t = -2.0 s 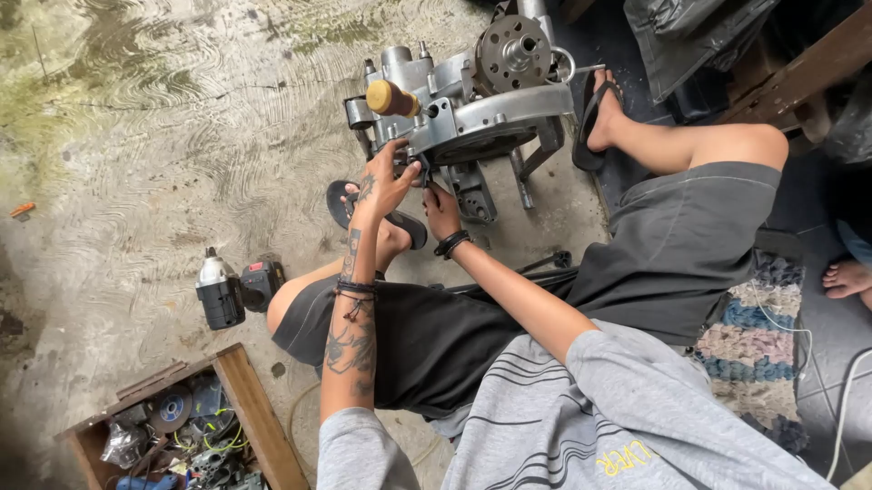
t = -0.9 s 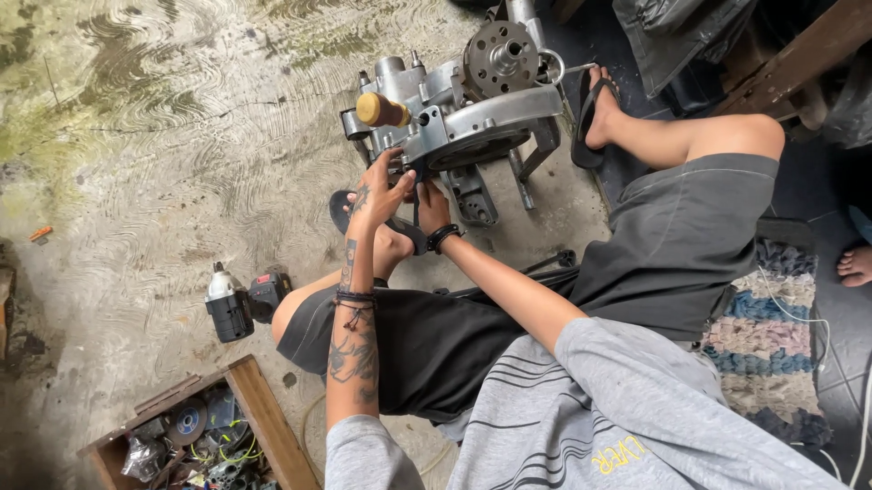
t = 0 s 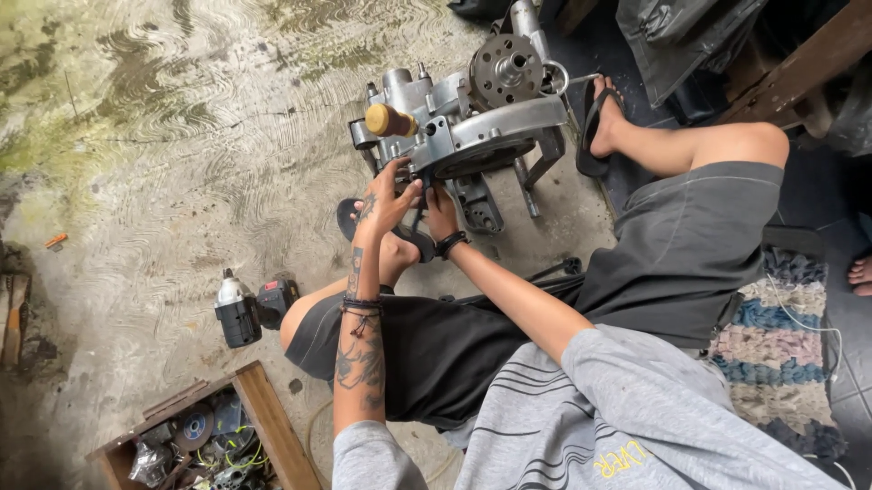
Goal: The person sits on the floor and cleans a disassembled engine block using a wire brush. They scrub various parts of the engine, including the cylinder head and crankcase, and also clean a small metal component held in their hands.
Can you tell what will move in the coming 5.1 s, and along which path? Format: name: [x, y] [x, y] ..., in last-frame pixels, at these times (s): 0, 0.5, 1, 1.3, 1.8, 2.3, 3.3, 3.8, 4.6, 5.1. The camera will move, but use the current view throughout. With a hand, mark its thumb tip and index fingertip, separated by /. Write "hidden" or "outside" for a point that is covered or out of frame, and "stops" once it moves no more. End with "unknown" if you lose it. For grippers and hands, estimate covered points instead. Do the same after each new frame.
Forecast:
blue-handled wire brush: [421, 201] [422, 203] [435, 193] [445, 195] [435, 197] [506, 195] [503, 180] [533, 173] [511, 180] [490, 211]
left hand: [420, 179]/[409, 157] [419, 180]/[408, 158] [418, 178]/[406, 157] [418, 180]/[407, 158] [418, 178]/[407, 156] [419, 177]/[408, 155] [411, 141]/[409, 145] [408, 161]/[404, 168] [412, 166]/[397, 171] [397, 149]/[381, 146]
right hand: [430, 181]/[423, 181] [427, 186]/[420, 195] [431, 188]/[427, 188] [438, 190]/[438, 189] [437, 196]/[426, 204] [510, 192]/[507, 205] [499, 172]/[501, 181] [534, 176]/[527, 175] [513, 175]/[498, 177] [502, 211]/[501, 227]

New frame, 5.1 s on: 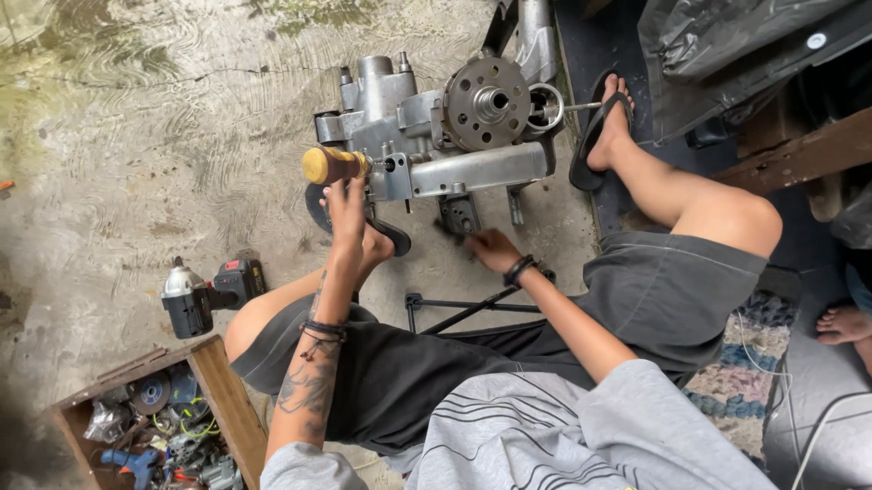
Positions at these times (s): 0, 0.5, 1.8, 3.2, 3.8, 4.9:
blue-handled wire brush: [458, 234] [526, 205] [512, 209] stops
left hand: [356, 165]/[342, 155] [461, 188]/[454, 188] [450, 200]/[443, 205] [457, 190]/[441, 186] [455, 188]/[452, 196] [455, 187]/[450, 197]
right hand: [470, 237]/[468, 252] [535, 213]/[533, 209] [526, 222]/[522, 211] stops

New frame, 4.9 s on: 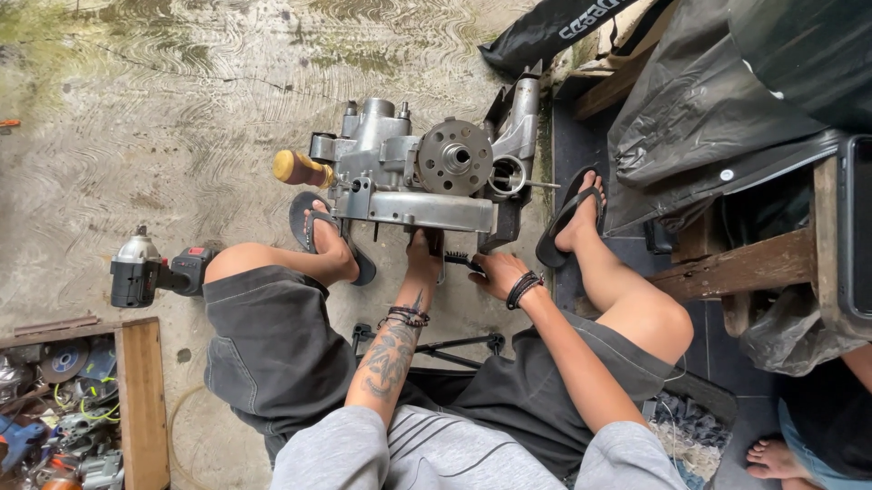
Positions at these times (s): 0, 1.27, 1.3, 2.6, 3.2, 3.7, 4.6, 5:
blue-handled wire brush: [466, 261] [461, 260] [461, 260] [461, 259] [463, 259] [464, 259] [475, 262] [489, 262]
left hand: [425, 229]/[420, 239] [424, 232]/[417, 226] [424, 231]/[419, 225] [427, 219]/[422, 222] [427, 225]/[429, 228] [421, 215]/[418, 220] [411, 228]/[412, 233] [421, 218]/[416, 221]
right hand: [475, 276]/[475, 266] [473, 273]/[474, 263] [473, 273]/[474, 262] [470, 272]/[473, 264] [471, 273]/[474, 263] [472, 271]/[475, 263] [478, 268]/[479, 260] [508, 259]/[506, 256]

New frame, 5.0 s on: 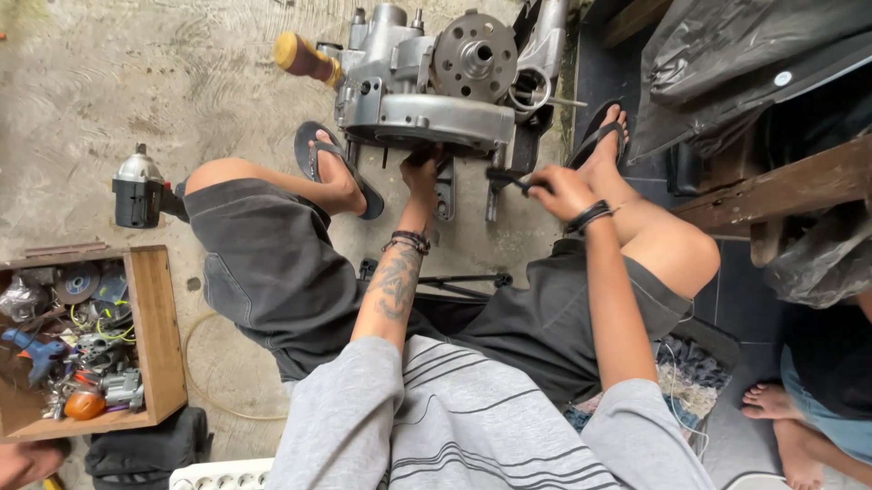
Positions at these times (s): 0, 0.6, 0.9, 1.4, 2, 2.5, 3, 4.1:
blue-handled wire brush: [515, 180] [558, 80] [561, 63] [575, 62] [549, 61] stops
left hand: [437, 146]/[432, 151] [414, 149]/[420, 133] [453, 147]/[447, 149] [458, 148]/[451, 150] [458, 155]/[461, 162] [455, 180]/[442, 182] [453, 122]/[457, 90] [452, 121]/[455, 89]
right hand: [529, 190]/[527, 187] [572, 74]/[571, 69] [563, 65]/[563, 60] [569, 74]/[569, 70] [543, 154]/[549, 155] [460, 155]/[452, 165] [446, 153]/[448, 159] [463, 147]/[439, 154]

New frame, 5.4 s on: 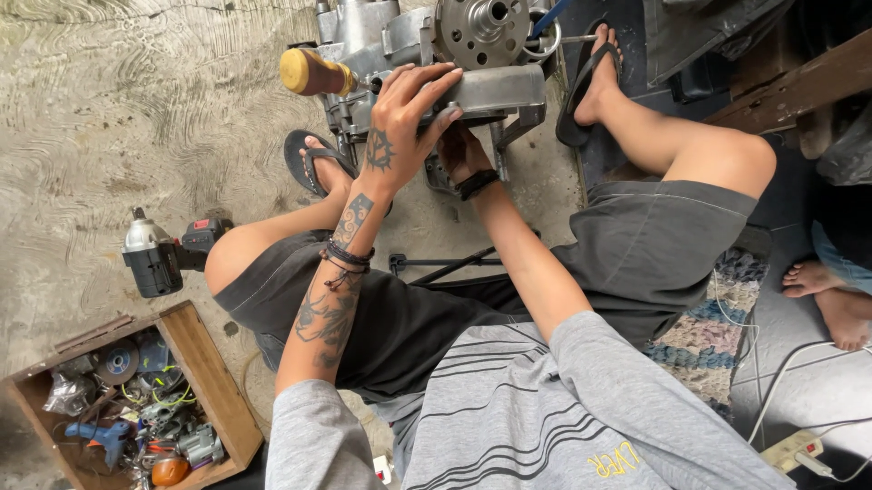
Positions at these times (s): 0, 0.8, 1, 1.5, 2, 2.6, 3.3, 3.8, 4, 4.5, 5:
small cylindrical metal component: hidden hidden hidden hidden hidden [506, 183] [525, 208] [540, 207] [547, 218] [467, 169] hidden
left hand: [460, 104]/[459, 71] [460, 104]/[459, 71] [459, 105]/[459, 71] [458, 103]/[460, 71] [460, 104]/[460, 70] [473, 135]/[484, 123] [528, 199]/[528, 190] [533, 193]/[536, 185] [540, 206]/[540, 197] [461, 118]/[462, 112] [454, 140]/[456, 138]
right hand: [456, 117]/[449, 118] [449, 121]/[438, 120] [452, 124]/[446, 123] [450, 123]/[446, 125] [454, 133]/[449, 125] [505, 192]/[510, 173] [522, 223]/[528, 202] [538, 224]/[543, 204] [548, 235]/[555, 214] [475, 169]/[471, 161] [453, 134]/[452, 130]

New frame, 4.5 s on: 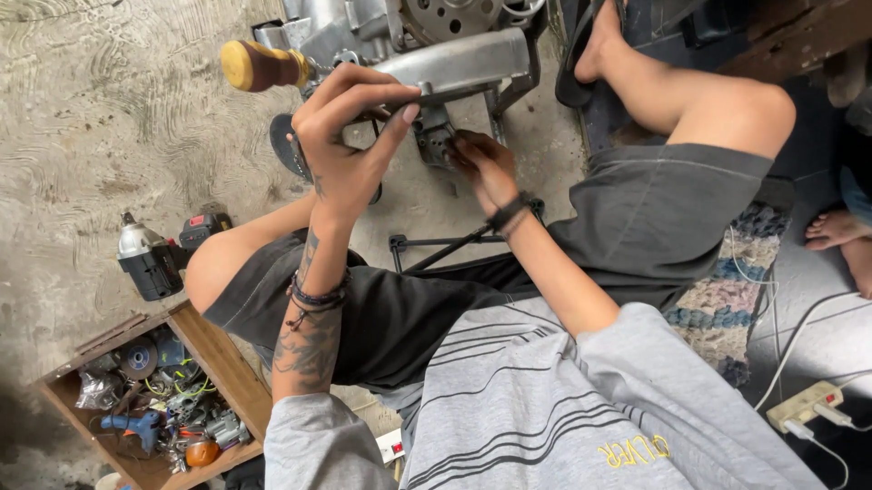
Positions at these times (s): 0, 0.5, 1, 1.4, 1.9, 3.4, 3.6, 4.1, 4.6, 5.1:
left hand: [414, 100]/[416, 92] [416, 123]/[418, 120] [427, 133]/[429, 130] [419, 124]/[426, 126] [430, 116]/[433, 111] [425, 107]/[429, 109] stops
right hand: [459, 143]/[456, 134] [436, 104]/[435, 99] [436, 110]/[434, 104] [436, 102]/[435, 101] [437, 99]/[433, 101] [431, 105]/[427, 118] [415, 114]/[419, 119] [426, 116]/[420, 119] [434, 103]/[423, 108] [429, 101]/[434, 96]

